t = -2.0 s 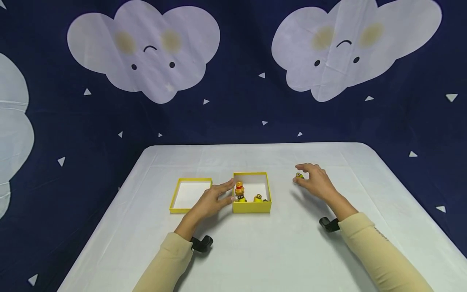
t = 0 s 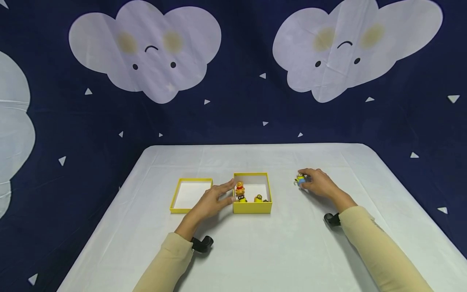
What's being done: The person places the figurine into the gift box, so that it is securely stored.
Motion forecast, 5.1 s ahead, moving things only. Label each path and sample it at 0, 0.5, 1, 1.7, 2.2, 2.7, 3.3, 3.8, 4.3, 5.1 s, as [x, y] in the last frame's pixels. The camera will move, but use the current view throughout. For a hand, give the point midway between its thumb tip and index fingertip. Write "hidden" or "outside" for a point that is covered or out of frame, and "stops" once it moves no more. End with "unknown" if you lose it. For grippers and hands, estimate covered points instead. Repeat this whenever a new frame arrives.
yellow minion figurine in blue overalls: [300, 180] [303, 180] [294, 176] [273, 176] [262, 178] [258, 181] [258, 185] [257, 188] stops
right hand: [301, 178] [303, 178] [295, 175] [274, 175] [262, 177] [259, 181] [258, 183] [257, 184] stops

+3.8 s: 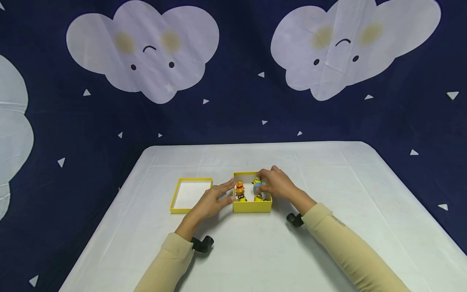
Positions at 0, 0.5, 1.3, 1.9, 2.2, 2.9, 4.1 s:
left hand: [236, 190] [236, 190] [236, 190] [236, 190] [236, 190] [236, 190] [224, 185]

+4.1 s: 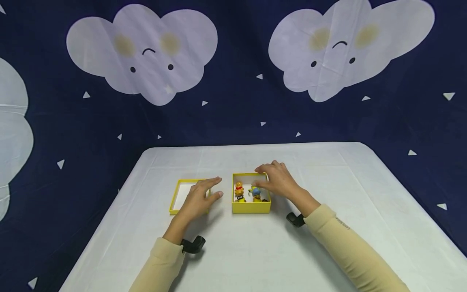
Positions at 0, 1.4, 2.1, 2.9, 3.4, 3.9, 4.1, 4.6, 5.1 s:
yellow gift box lid: [190, 196] [190, 196] [190, 196] [190, 196] [190, 196] [190, 196] [188, 193] [184, 184] [190, 174]
left hand: [222, 186] [175, 193] [171, 195] [170, 197] [172, 201] [170, 200] [168, 199] [164, 192] [168, 183]
right hand: [254, 178] [211, 192] [203, 194] [207, 199] [209, 201] [209, 199] [207, 197] [204, 188] [212, 181]

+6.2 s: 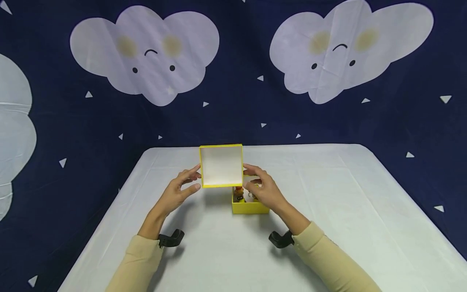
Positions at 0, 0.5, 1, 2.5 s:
yellow gift box lid: [222, 165] [233, 166] [242, 175] [251, 186]
left hand: [200, 176] [211, 177] [221, 182] [233, 193]
right hand: [244, 175] [255, 173] [263, 181] [269, 193]

